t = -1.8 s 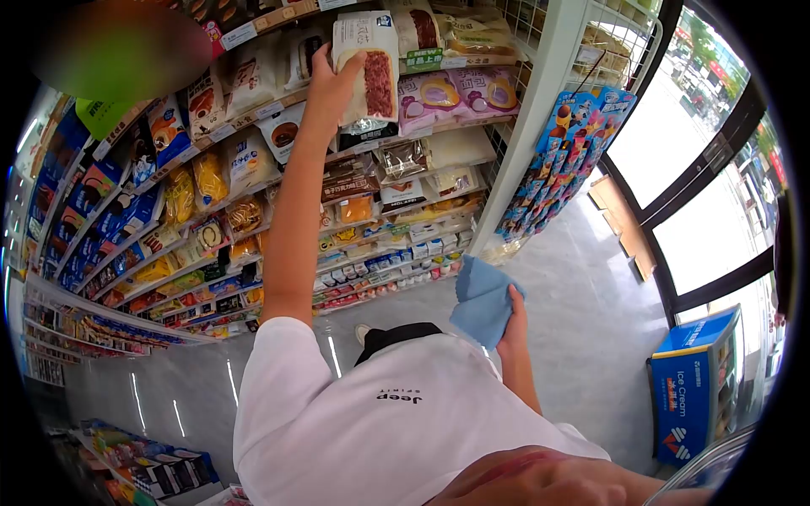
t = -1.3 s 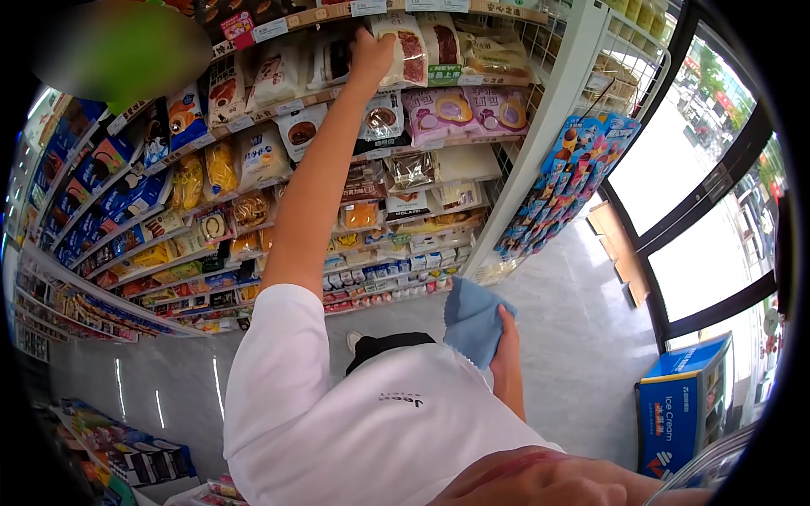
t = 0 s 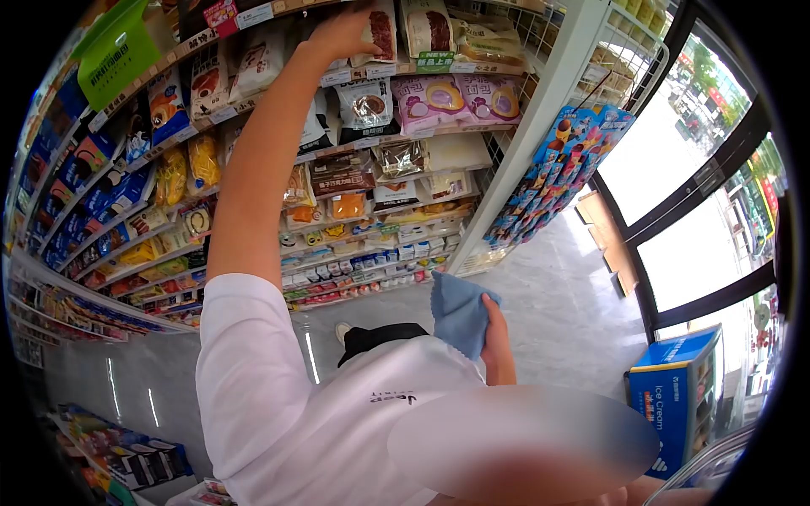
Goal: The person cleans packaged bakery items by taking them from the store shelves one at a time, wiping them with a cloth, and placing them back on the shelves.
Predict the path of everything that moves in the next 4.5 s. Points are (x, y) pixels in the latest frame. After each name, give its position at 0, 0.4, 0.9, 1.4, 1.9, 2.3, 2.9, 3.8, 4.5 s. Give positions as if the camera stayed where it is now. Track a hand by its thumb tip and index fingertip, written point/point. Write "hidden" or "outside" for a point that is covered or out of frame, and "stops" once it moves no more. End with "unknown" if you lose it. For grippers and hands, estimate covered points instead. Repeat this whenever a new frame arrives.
white bread package with red filling picture: (377, 33) (381, 35) (386, 42) (383, 53) hidden hidden hidden hidden (368, 37)
blue cleaning cloth: (461, 315) (463, 316) (466, 320) (466, 318) (473, 320) stops
left hand: (381, 56)/(384, 14) (393, 47)/(382, 13) (399, 37)/(389, 7) (417, 39)/(409, 11) (415, 50)/(414, 15) (406, 48)/(403, 20) (410, 58)/(419, 18) (425, 31)/(426, 6) (428, 37)/(432, 14)
right hand: (485, 295)/(467, 295) (486, 296)/(469, 296) (491, 302)/(475, 301) (490, 301)/(474, 300) (497, 304)/(480, 304) (498, 302)/(481, 300) stops

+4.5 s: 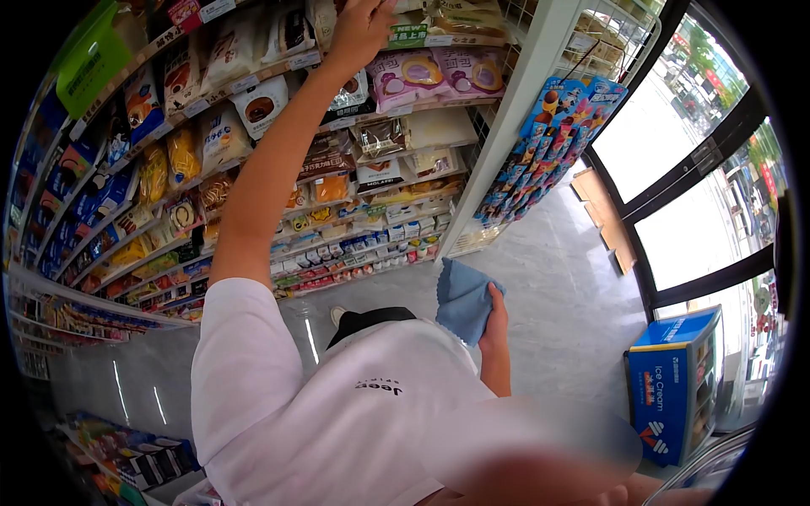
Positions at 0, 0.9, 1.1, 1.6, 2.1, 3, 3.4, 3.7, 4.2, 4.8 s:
cream bread package with brown filling picture: (406, 6) (482, 268) (474, 272) (456, 278) (437, 260) (449, 230) (435, 231) (430, 219) (449, 271) (458, 271)
blue cleaning cloth: (466, 300) (459, 248) (445, 254) (499, 279) (507, 277) (454, 268) (440, 279) (444, 274) (494, 253) (499, 271)
left hand: (395, 10)/outside (444, 305)/(469, 297) (442, 328)/(462, 307) (445, 279)/(443, 256) (428, 253)/(458, 249) (419, 258)/(440, 259) (423, 272)/(443, 265) (414, 231)/(442, 239) (447, 261)/(443, 240) (448, 274)/(447, 241)
right hand: (492, 285)/(474, 282) (516, 265)/(491, 248) (504, 263)/(479, 251) (490, 271)/(475, 265) (541, 281)/(523, 267) (428, 304)/(435, 267) (423, 322)/(420, 280) (420, 314)/(424, 276) (480, 272)/(492, 241) (490, 261)/(477, 255)

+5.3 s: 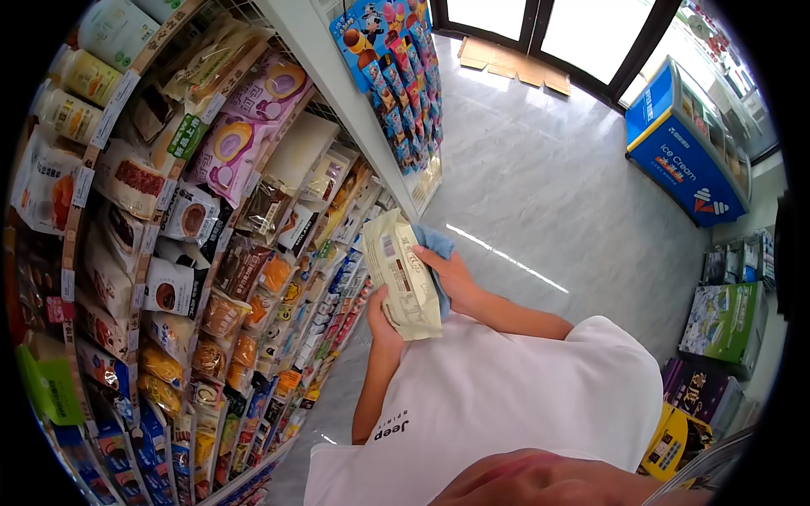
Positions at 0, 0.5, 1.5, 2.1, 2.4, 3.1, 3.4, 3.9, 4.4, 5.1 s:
cream bread package with brown filling picture: (402, 275) (407, 270) (383, 239) (382, 262) (414, 240) (409, 261) (331, 245) (155, 174) (160, 126) (170, 121)
blue cleaning cloth: (437, 253) (458, 221) (402, 287) (409, 251) (456, 246) (447, 247) (436, 249) (451, 244) (461, 244) (456, 252)
left hand: (380, 286)/(397, 268) (404, 284)/(386, 255) (376, 284)/(392, 265) (367, 261)/(358, 243) (409, 265)/(376, 235) (401, 264)/(391, 252) (315, 251)/(309, 239) (121, 174)/(130, 160) (137, 107)/(143, 110) (142, 109)/(146, 121)
right hand: (418, 245)/(405, 242) (459, 218)/(447, 205) (411, 338)/(383, 310) (412, 274)/(399, 239) (443, 231)/(417, 238) (431, 248)/(419, 243) (446, 232)/(434, 227) (462, 227)/(447, 226) (477, 226)/(457, 224) (475, 229)/(453, 229)

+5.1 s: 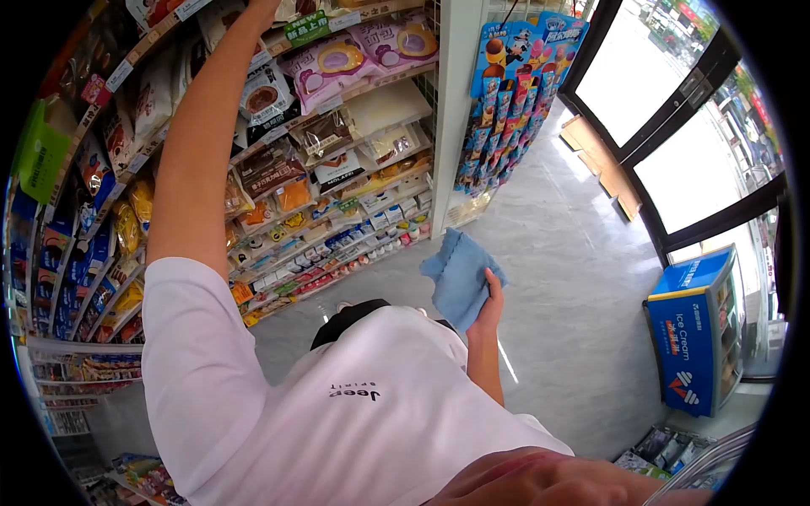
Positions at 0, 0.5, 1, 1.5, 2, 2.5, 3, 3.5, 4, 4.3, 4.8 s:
yellow ZuoZi cake package: hidden hidden outside outside outside outside outside outside outside (410, 75) (448, 258)
blue cleaning cloth: (461, 278) (456, 276) (451, 274) (440, 269) (449, 272) (462, 277) (471, 281) (464, 279) (457, 275) (450, 271) (445, 296)
left hand: outside outside outside (261, 29)/(246, 13) outside (377, 0)/outside (374, 5)/outside outside outside (399, 116)/(374, 59) (435, 291)/(430, 246)

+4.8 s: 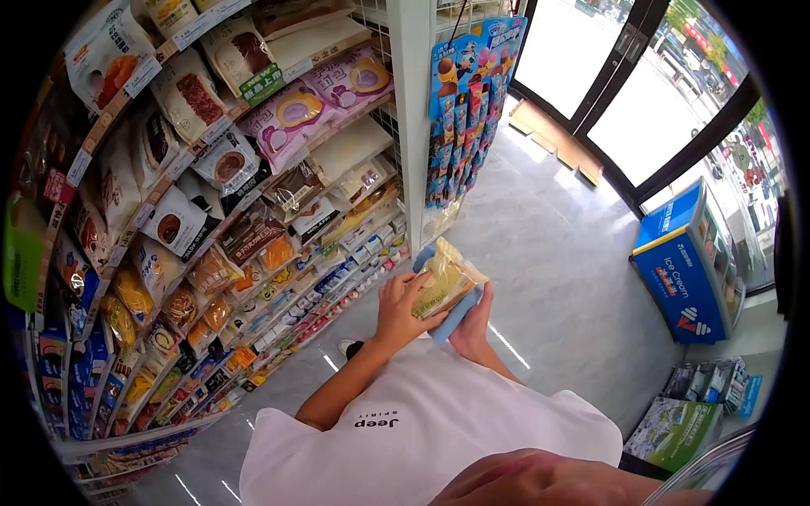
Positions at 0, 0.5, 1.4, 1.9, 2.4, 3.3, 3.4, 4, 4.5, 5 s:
yellow ZuoZi cake package: (445, 280) (433, 289) (410, 288) (423, 297) (420, 290) (414, 284) (409, 285) (408, 289) (447, 270) (397, 289)
blue cleaning cloth: (453, 316) (446, 315) (485, 276) (475, 296) (475, 302) (479, 293) (491, 280) (460, 272) (417, 284) (439, 274)
left hand: (443, 314)/(429, 274) (406, 296)/(384, 278) (377, 290)/(386, 281) (378, 278)/(405, 272) (372, 270)/(393, 272) (385, 276)/(424, 267) (384, 277)/(422, 269) (396, 281)/(428, 271) (389, 294)/(412, 285) (389, 285)/(417, 274)
right hand: (489, 281)/(452, 266) (467, 277)/(446, 269) (503, 262)/(490, 259) (471, 276)/(462, 274) (478, 269)/(468, 271) (500, 271)/(482, 267) (518, 271)/(502, 263) (438, 296)/(450, 262) (404, 331)/(400, 291) (424, 304)/(425, 270)

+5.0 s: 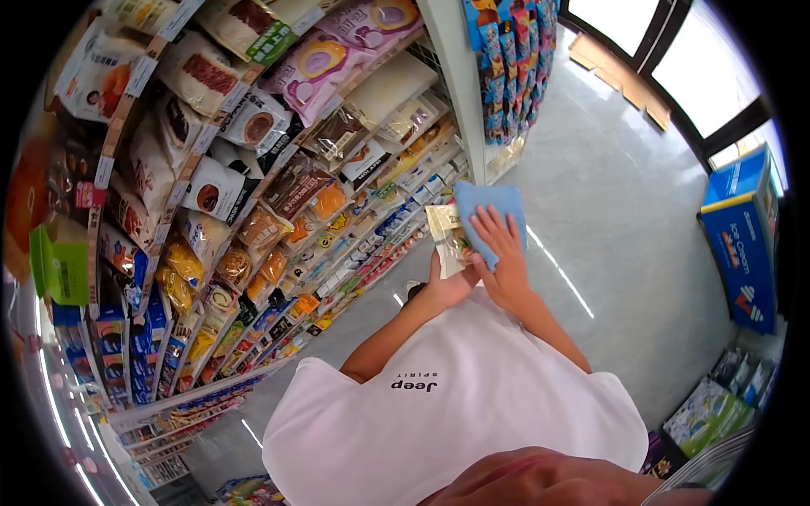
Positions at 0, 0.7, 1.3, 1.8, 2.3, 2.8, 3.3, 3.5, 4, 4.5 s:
yellow ZuoZi cake package: (451, 235) (482, 230) (503, 228) (488, 231) (470, 233) (463, 250) (494, 206) (463, 247) (451, 253) (450, 213)
blue cleaning cloth: (491, 221) (501, 238) (510, 271) (511, 264) (569, 211) (496, 213) (461, 242) (484, 211) (474, 221) (483, 225)
left hand: (439, 232)/(470, 220) (456, 223)/(475, 217) (451, 237)/(459, 233) (452, 241)/(468, 233) (450, 243)/(462, 233) (444, 239)/(464, 231) (426, 231)/(461, 224) (432, 231)/(464, 221) (428, 231)/(460, 222) (425, 227)/(448, 214)
right hand: (474, 255)/(476, 217) (471, 264)/(493, 218) (529, 229)/(509, 217) (542, 224)/(512, 213) (578, 222)/(571, 207) (481, 244)/(478, 211) (453, 287)/(438, 259) (479, 241)/(475, 209) (469, 254)/(456, 227) (496, 232)/(488, 214)

